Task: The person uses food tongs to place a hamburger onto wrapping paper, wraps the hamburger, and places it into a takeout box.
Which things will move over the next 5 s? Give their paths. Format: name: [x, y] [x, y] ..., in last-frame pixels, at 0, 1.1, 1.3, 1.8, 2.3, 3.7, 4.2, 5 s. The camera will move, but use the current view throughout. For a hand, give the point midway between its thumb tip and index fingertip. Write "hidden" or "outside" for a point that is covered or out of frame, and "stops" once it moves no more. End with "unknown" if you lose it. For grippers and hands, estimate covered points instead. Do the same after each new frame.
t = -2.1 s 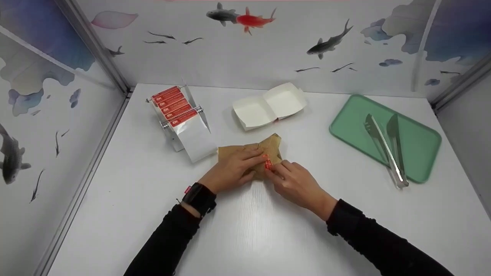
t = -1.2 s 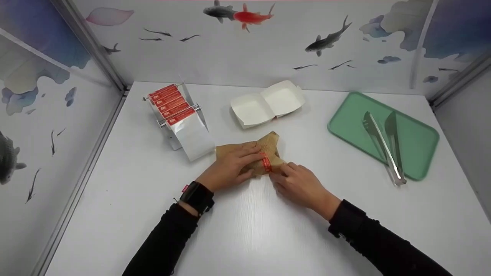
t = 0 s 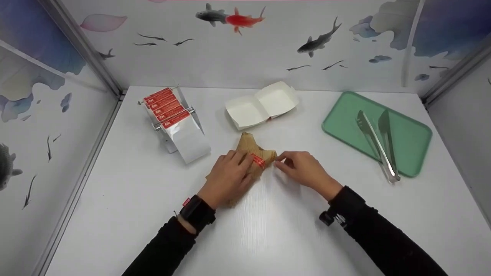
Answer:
hamburger wrapped in brown paper: [245, 165] [237, 170] [238, 169] [237, 170] [229, 162] [238, 162] [274, 164] [289, 171]
white and red clamshell takeout box: [262, 105] [260, 106] [259, 107] [271, 108] [287, 128] [292, 157] stops
left hand: [257, 165] [249, 171] [249, 172] [247, 171] [239, 164] [252, 165] [284, 169] [300, 177]
right hand: [279, 164] [246, 134] [253, 136] [276, 140] [298, 163] [304, 195] [306, 198] [316, 203]

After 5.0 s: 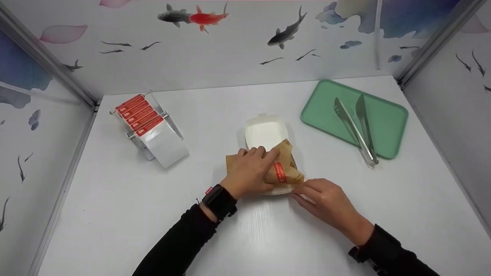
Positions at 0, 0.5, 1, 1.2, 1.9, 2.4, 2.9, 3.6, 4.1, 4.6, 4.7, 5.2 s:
hamburger wrapped in brown paper: [269, 166] [272, 171] [272, 172] [271, 173] [272, 174] [272, 175] [271, 176] [270, 175] [268, 176] [263, 176] stops
left hand: [280, 170] [285, 173] [286, 173] [285, 173] [284, 175] [284, 178] [284, 176] [289, 174] [287, 173] [255, 173] [245, 176] [252, 185]
right hand: [297, 195] [307, 188] [294, 168] [291, 168] [289, 168] [291, 176] [288, 166] [290, 167] [282, 164] [277, 166] stops

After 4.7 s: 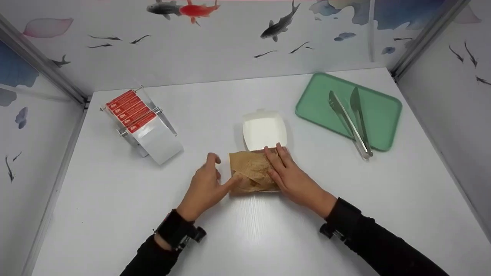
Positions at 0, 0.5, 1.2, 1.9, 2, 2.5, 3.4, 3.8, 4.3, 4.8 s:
hamburger wrapped in brown paper: [257, 171] [259, 168] [260, 170] [260, 169] [261, 169] [262, 170] [262, 171] [264, 171] stops
left hand: [240, 171] [247, 180] [258, 181] [257, 184] [257, 182] [258, 182] [249, 165] [254, 166] stops

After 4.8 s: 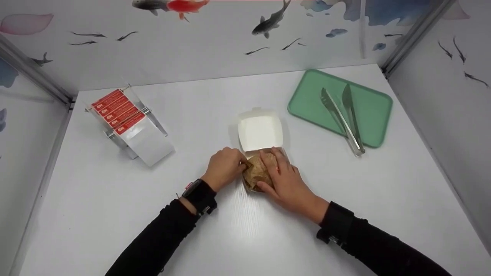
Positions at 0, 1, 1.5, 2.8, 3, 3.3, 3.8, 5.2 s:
right hand: [263, 168] [261, 170] [256, 165] [257, 167] [257, 165] [270, 163] [282, 175] [283, 174]

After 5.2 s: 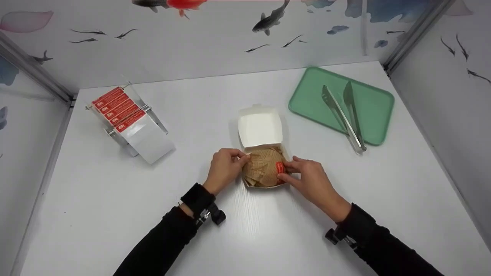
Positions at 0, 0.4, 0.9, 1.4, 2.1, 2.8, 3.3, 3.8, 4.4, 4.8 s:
hamburger wrapped in brown paper: [265, 167] [263, 166] [267, 166] [265, 164] [259, 158] [258, 159] [253, 166] hidden hidden hidden
left hand: [252, 161] [251, 159] [265, 166] [270, 175] [265, 168] [260, 165] [241, 162] stops
right hand: [284, 172] [284, 171] [293, 147] [283, 124] [278, 115] [272, 131] [273, 146] [271, 160] [276, 157] [275, 158]

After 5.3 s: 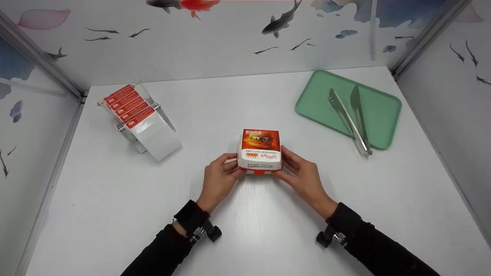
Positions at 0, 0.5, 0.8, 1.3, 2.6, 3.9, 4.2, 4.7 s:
left hand: [248, 164] [247, 165] [248, 166] [247, 166] [246, 167] [245, 157] [246, 155] [243, 144]
right hand: [281, 161] [281, 162] [282, 161] [282, 160] [266, 158] [266, 159] [266, 157] [262, 156]

